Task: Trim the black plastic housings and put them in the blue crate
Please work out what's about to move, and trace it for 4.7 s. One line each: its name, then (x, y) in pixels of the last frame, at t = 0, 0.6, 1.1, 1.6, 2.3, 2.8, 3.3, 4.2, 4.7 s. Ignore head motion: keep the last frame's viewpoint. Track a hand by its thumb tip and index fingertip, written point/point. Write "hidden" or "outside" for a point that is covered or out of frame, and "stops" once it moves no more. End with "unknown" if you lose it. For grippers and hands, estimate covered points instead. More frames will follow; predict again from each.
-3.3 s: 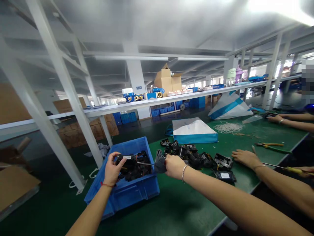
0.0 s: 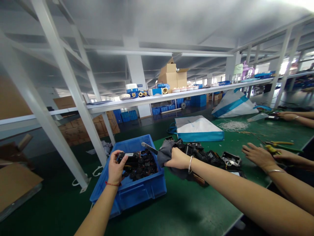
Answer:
black plastic housing with white label: (128, 159) (126, 158) (135, 171) (182, 229) (177, 217) (182, 214) (187, 210) (197, 204) (202, 207)
metal blade wrapped in gray cloth: hidden (167, 167) (184, 170) outside outside outside outside outside outside
left hand: (127, 155)/(122, 153) (126, 154)/(121, 153) (134, 165)/(130, 158) outside/(196, 215) (180, 228)/(167, 199) (183, 213)/(173, 201) unknown

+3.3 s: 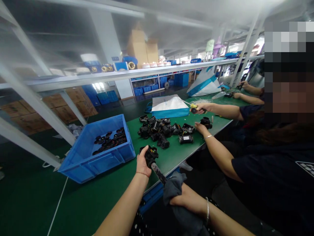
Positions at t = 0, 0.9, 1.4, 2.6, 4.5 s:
black plastic housing with white label: (145, 163) (151, 158) (154, 159) (149, 156) (155, 148)
metal blade wrapped in gray cloth: (173, 187) (175, 197) (174, 204) (177, 172) (175, 168)
right hand: (173, 204)/(169, 188) (179, 215)/(172, 208) (176, 215)/(164, 213) (179, 187)/(175, 182) (172, 175)/(170, 169)

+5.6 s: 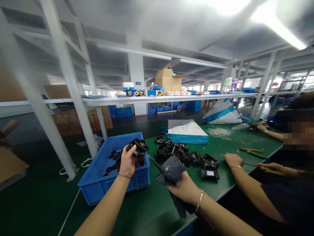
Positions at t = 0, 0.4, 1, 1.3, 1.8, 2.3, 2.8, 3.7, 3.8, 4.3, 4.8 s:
black plastic housing with white label: (138, 148) (125, 140) (122, 147) (123, 148) (123, 147) (122, 147) stops
metal blade wrapped in gray cloth: (170, 172) (149, 162) (146, 155) (143, 161) (143, 158) (144, 162) (141, 163) (145, 161) (145, 158) (140, 168) (141, 165)
left hand: (137, 146)/(133, 145) (122, 138)/(122, 138) (120, 143)/(119, 144) (120, 144)/(117, 145) (120, 143)/(119, 144) (118, 144)/(118, 144) stops
right hand: (166, 183)/(162, 171) (150, 169)/(147, 165) (148, 160)/(147, 158) (148, 165)/(144, 161) (147, 163)/(143, 159) (148, 164)/(144, 160) (146, 164)/(142, 162) (148, 164)/(144, 161) (147, 163)/(145, 160) (146, 165)/(141, 162) (146, 167)/(142, 163)

